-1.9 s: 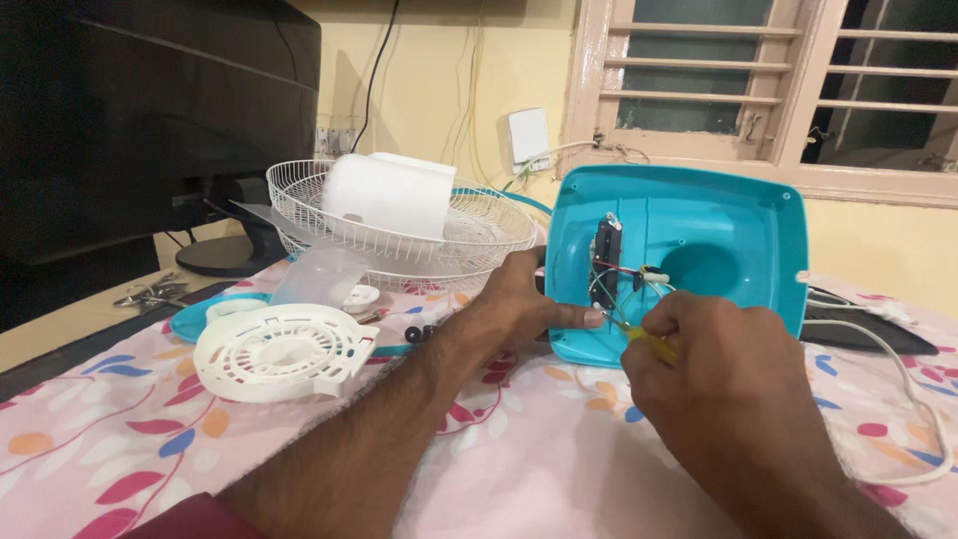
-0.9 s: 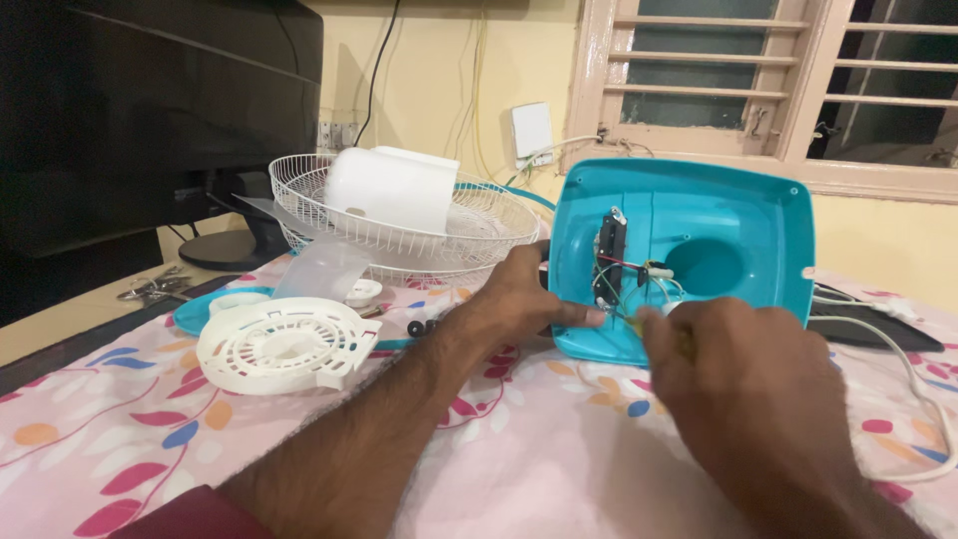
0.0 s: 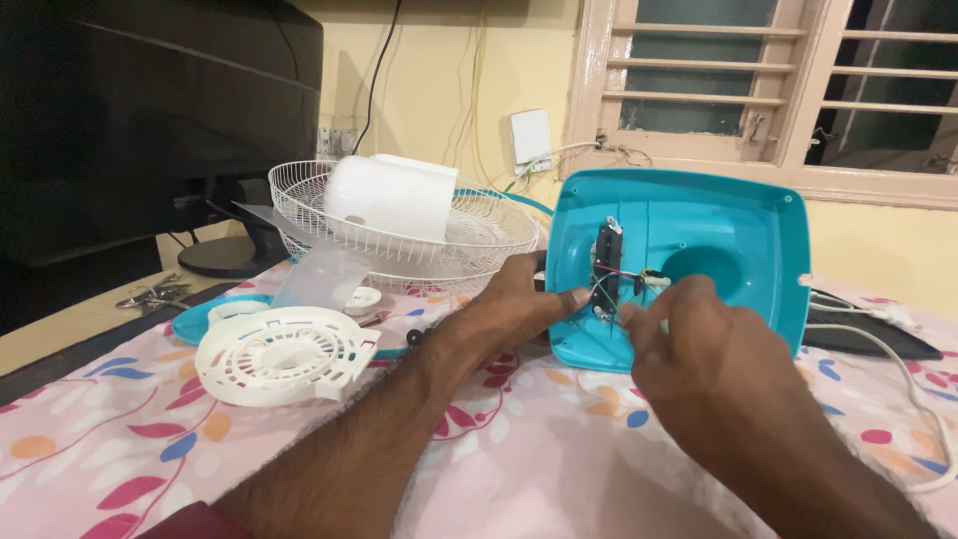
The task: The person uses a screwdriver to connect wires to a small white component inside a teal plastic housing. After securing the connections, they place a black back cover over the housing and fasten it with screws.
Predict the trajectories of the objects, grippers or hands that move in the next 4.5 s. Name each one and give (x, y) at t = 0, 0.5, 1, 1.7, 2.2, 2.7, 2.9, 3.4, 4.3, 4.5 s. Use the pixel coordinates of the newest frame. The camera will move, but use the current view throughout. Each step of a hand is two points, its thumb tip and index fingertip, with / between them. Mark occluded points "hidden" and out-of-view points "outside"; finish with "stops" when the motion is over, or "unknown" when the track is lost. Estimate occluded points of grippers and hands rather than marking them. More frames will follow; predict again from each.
yellow-handled screwdriver: (646, 335) (647, 332) (654, 330) (654, 333) (654, 335) (641, 338) (641, 339) (658, 357) (647, 334) (650, 348)
right hand: (615, 339)/(658, 329) (650, 345)/(681, 341) (657, 352)/(698, 343) (634, 309)/(670, 356) (631, 343)/(674, 335) (650, 320)/(684, 350) (657, 332)/(695, 364) (651, 366)/(684, 365) (664, 347)/(675, 343) (665, 338)/(668, 371)

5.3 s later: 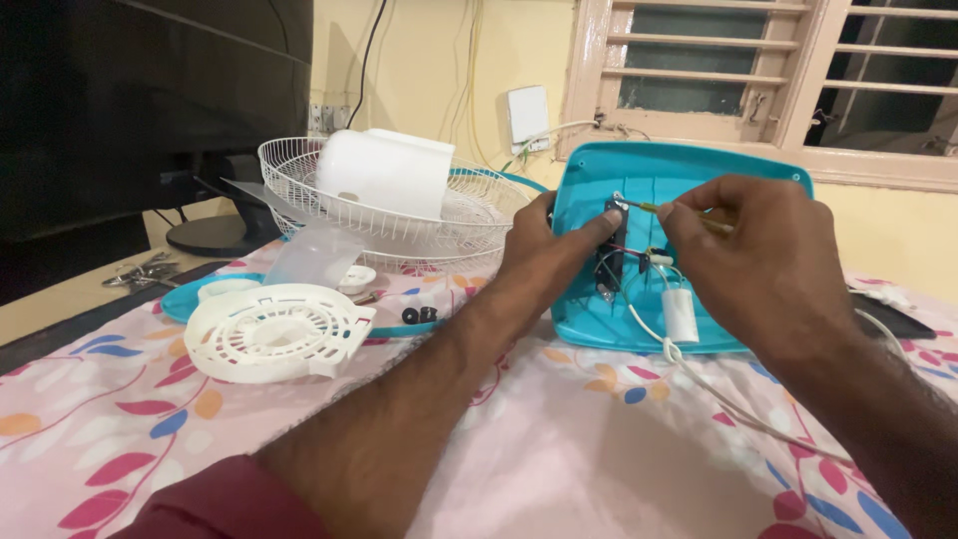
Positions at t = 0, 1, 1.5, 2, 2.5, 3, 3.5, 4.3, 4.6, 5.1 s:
yellow-handled screwdriver: (681, 216) (646, 207) (672, 209) (664, 204) (681, 215) (643, 202) (678, 211) (659, 206) (683, 210) (648, 201)
right hand: (671, 213)/(688, 219) (648, 186)/(682, 231) (648, 220)/(681, 210) (677, 170)/(682, 238) (658, 224)/(694, 225) (652, 195)/(700, 223) (653, 218)/(701, 239) (661, 176)/(684, 228) (664, 217)/(710, 224) (653, 187)/(710, 204)

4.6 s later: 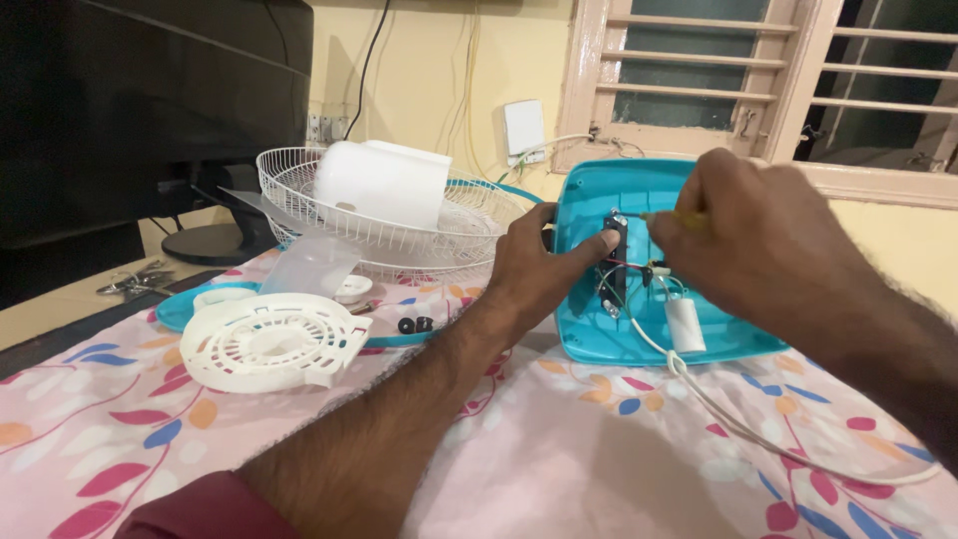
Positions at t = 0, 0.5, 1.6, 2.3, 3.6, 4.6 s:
yellow-handled screwdriver: (677, 219) (642, 210) (655, 227) (662, 342) (640, 319) (718, 296)
teal plastic fan base housing: (681, 262) (683, 263) (683, 264) (692, 258) (688, 261) (658, 257)
left hand: (613, 240)/(573, 222) (611, 241)/(581, 227) (614, 241)/(575, 220) (617, 303)/(597, 265) (612, 303)/(604, 274) (562, 277)/(536, 246)
right hand: (658, 225)/(703, 232) (647, 195)/(703, 213) (654, 207)/(687, 260) (667, 343)/(684, 375) (642, 324)/(664, 350) (694, 309)/(713, 355)

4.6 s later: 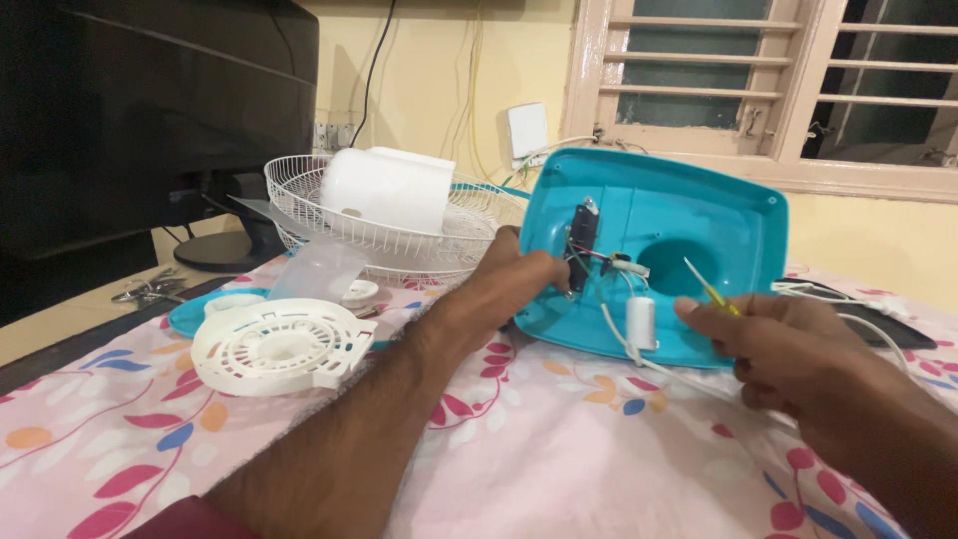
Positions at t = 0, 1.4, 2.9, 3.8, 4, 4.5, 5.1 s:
yellow-handled screwdriver: (716, 296) (712, 249) (684, 249) (702, 227) (693, 214) (670, 227) (679, 232)
small white cylindrical capacitor: (641, 322) (677, 255) (644, 264) (653, 249) (643, 245) (619, 224) (631, 235)
left hand: (562, 280)/(536, 249) (543, 275)/(513, 247) (545, 278)/(521, 250) (576, 233)/(569, 192) (647, 261)/(636, 233) (620, 234)/(597, 247) (625, 256)/(610, 234)
right hand: (691, 310)/(712, 355) (686, 283)/(708, 241) (650, 289)/(660, 248) (672, 229)/(686, 250) (651, 224)/(672, 229) (648, 248)/(655, 222) (654, 247)/(655, 236)

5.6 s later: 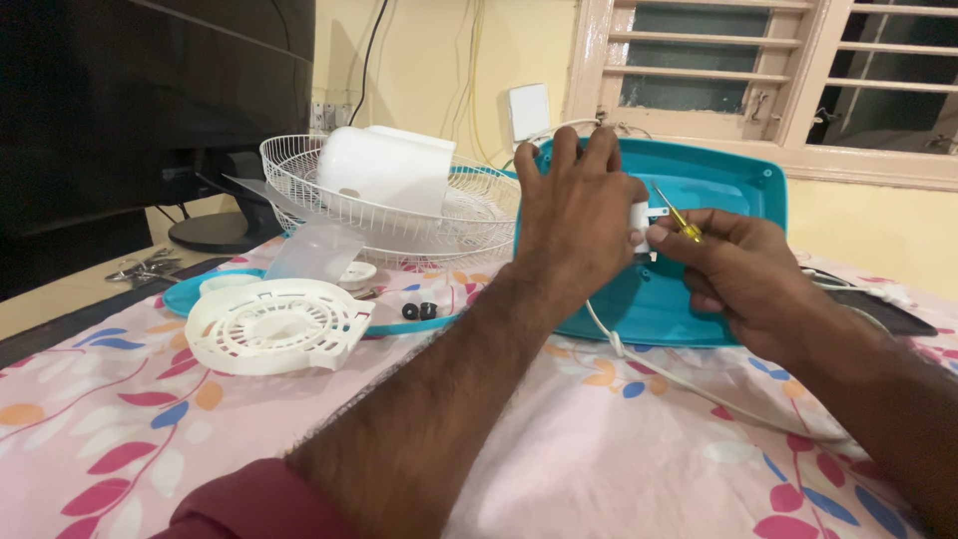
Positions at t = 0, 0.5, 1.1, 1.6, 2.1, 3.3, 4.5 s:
yellow-handled screwdriver: (681, 220) (682, 221) (678, 214) (681, 212) (678, 214) (655, 233) (670, 226)
small white cylindrical capacitor: (639, 225) (637, 231) (655, 250) (629, 243) (642, 238) (622, 247) (632, 237)
left hand: (634, 243)/(639, 205) (622, 217)/(642, 210) (577, 189)/(550, 120) (599, 208)/(580, 138) (616, 263)/(613, 224) (601, 261)/(591, 224) (608, 254)/(611, 228)
right hand: (654, 236)/(656, 235) (649, 255)/(656, 239) (669, 239)/(662, 244) (640, 239)/(672, 216) (651, 235)/(662, 221) (621, 256)/(653, 235) (635, 250)/(668, 233)

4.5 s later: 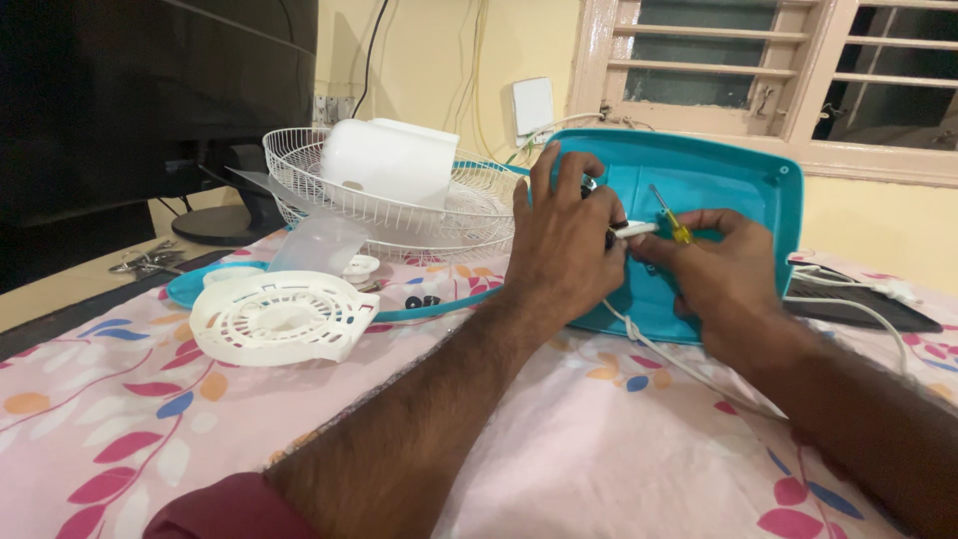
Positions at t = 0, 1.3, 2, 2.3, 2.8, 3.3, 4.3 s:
yellow-handled screwdriver: (674, 220) (710, 206) (701, 204) stops
left hand: (611, 248)/(613, 222) (621, 260)/(626, 208) (621, 252)/(621, 194) (618, 251)/(630, 192) (618, 256)/(628, 195) stops
right hand: (638, 244)/(671, 227) (661, 240)/(679, 212) (662, 228)/(657, 212) stops

